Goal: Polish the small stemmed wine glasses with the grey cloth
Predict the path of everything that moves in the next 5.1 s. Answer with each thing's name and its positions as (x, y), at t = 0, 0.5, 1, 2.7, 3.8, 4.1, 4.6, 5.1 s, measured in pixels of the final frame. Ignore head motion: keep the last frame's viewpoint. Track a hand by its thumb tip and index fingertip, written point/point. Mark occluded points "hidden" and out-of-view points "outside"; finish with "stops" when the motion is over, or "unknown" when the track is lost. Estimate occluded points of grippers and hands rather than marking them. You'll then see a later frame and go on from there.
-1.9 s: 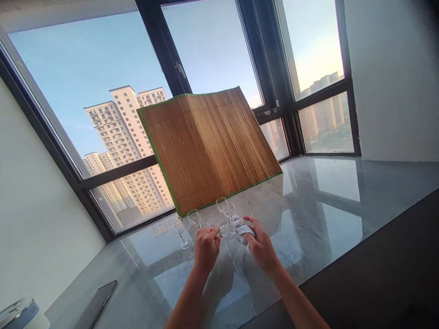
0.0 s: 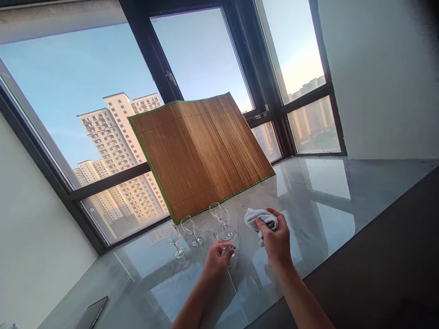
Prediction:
grey cloth: (260, 219) (265, 218) (264, 219) (246, 227) (227, 244) (224, 246) (229, 242) (224, 260)
clear stemmed wine glass: (227, 240) (242, 229) (234, 230) (227, 242) stops
clear stemmed wine glass: (176, 242) (176, 242) (176, 242) (174, 243) (205, 238) (208, 239) (212, 239) (210, 249)
left hand: (236, 248)/(237, 250) (242, 238)/(241, 244) (240, 244)/(241, 237) (180, 240)/(170, 242) (205, 233)/(207, 236) (210, 238)/(209, 235) (208, 237)/(208, 235) (212, 243)/(209, 241)
right hand: (257, 216)/(266, 209) (262, 214)/(270, 208) (260, 215)/(267, 209) (241, 228)/(246, 215) (221, 244)/(224, 232) (225, 249)/(227, 235) (227, 240)/(233, 223) (227, 259)/(214, 230)

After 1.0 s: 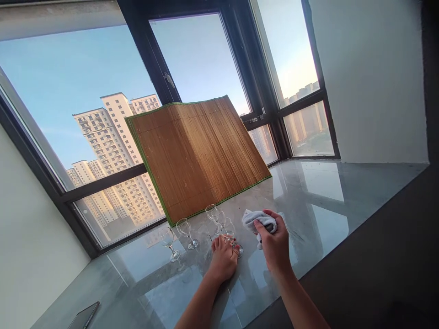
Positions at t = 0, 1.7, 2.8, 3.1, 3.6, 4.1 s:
grey cloth: (259, 222) (240, 231) (221, 247) (218, 249) (224, 245) (217, 264)
clear stemmed wine glass: (229, 233) (222, 245) stops
clear stemmed wine glass: (170, 245) (169, 246) (200, 241) (203, 242) (207, 242) (204, 253)
left hand: (236, 247)/(236, 240) (175, 243)/(165, 246) (200, 236)/(202, 239) (205, 241)/(204, 238) (203, 240)/(203, 238) (207, 246)/(204, 244)
right hand: (255, 218)/(262, 212) (235, 231)/(241, 218) (216, 247)/(219, 235) (219, 252)/(221, 238) (222, 244)/(228, 226) (221, 263)/(209, 233)

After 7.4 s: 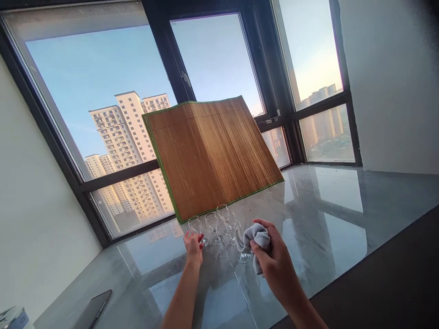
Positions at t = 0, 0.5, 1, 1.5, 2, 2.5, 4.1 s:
grey cloth: (257, 240) (256, 241) (254, 242) (253, 235) (253, 244) (260, 237) (232, 249)
clear stemmed wine glass: (197, 230) (181, 230) (237, 247) (234, 242) (234, 241) (237, 241) (221, 243)
left hand: (200, 233)/(192, 230) (190, 231)/(185, 230) (232, 249)/(233, 239) (228, 243)/(229, 234) (225, 240)/(225, 232) (230, 244)/(231, 231) (221, 239)/(218, 237)
right hand: (253, 238)/(252, 225) (251, 237)/(252, 224) (260, 234)/(251, 223) (252, 240)/(247, 218) (256, 245)/(242, 235) (259, 239)/(264, 215) (234, 255)/(231, 233)

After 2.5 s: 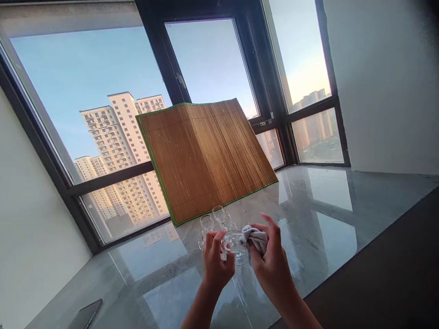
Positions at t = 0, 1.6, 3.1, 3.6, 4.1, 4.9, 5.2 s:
grey cloth: (255, 239) (228, 252) (235, 274) (263, 242) (261, 244) stops
clear stemmed wine glass: (233, 243) (217, 246) (212, 245) (213, 242) (216, 241) stops
left hand: (226, 247)/(227, 234) (217, 242)/(214, 239) (215, 244)/(206, 238) (216, 244)/(206, 231) (216, 242)/(204, 226) (210, 247)/(208, 237) (220, 251)/(220, 241)
right hand: (254, 241)/(259, 217) (230, 258)/(226, 235) (240, 270)/(239, 224) (266, 233)/(269, 221) (263, 236)/(265, 225) stops

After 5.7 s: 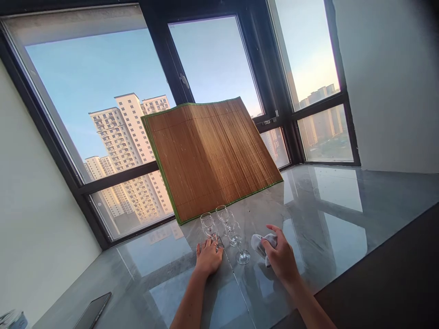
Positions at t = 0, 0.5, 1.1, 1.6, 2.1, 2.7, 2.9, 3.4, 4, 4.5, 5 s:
grey cloth: (263, 245) (264, 245) (264, 245) (263, 246) (262, 245) (263, 246) (263, 245) (262, 246) (262, 248) (211, 266) (244, 249)
clear stemmed wine glass: (208, 227) (189, 233) (184, 236) stops
clear stemmed wine glass: (215, 238) (193, 244) (185, 253) (182, 252) (182, 252) (182, 252) (182, 252) (182, 252) (182, 252) (178, 270) (182, 258)
clear stemmed wine glass: (223, 219) (223, 219) (223, 219) (223, 219) (223, 220) (206, 229) (201, 231) (201, 233) stops
left hand: (220, 248)/(219, 239) (199, 256)/(199, 245) (184, 270)/(181, 264) (228, 253)/(227, 236) (238, 246)/(238, 238) (217, 248)/(215, 236) (213, 250)/(211, 237) (211, 252)/(209, 239) (207, 252)/(198, 248) (208, 262)/(205, 249) (207, 252)/(207, 243)
right hand: (266, 238)/(266, 227) (265, 238)/(266, 228) (265, 237)/(265, 228) (265, 238)/(265, 228) (265, 237)/(264, 228) (265, 238)/(265, 229) (265, 238)/(264, 229) (264, 239)/(263, 230) (263, 240)/(262, 230) (217, 269)/(206, 241) (247, 247)/(239, 222)

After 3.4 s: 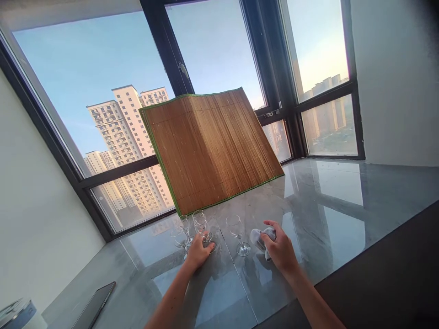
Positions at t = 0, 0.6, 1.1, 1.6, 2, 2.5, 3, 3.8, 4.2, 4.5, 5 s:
grey cloth: (263, 239) (262, 240) (212, 258) (245, 242) (241, 248) (239, 250) (234, 260) (261, 241) (264, 239) stops
clear stemmed wine glass: (239, 236) (239, 236) (239, 236) (239, 236) (236, 233) (229, 240) (218, 251) stops
clear stemmed wine glass: (182, 245) (182, 245) (180, 261) (184, 249) stops
left hand: (212, 244)/(209, 232) (208, 244)/(199, 240) (209, 254)/(206, 241) (208, 244)/(208, 236) (210, 240)/(208, 231) (217, 268)/(206, 246) (227, 255)/(218, 241) (120, 292)/(110, 284) unknown
right hand: (265, 232)/(264, 223) (264, 232)/(263, 223) (218, 261)/(207, 234) (247, 240)/(240, 215) (247, 246)/(234, 219) (243, 248)/(230, 222) (233, 261)/(221, 229) (262, 237)/(256, 222) (265, 234)/(259, 222) stops

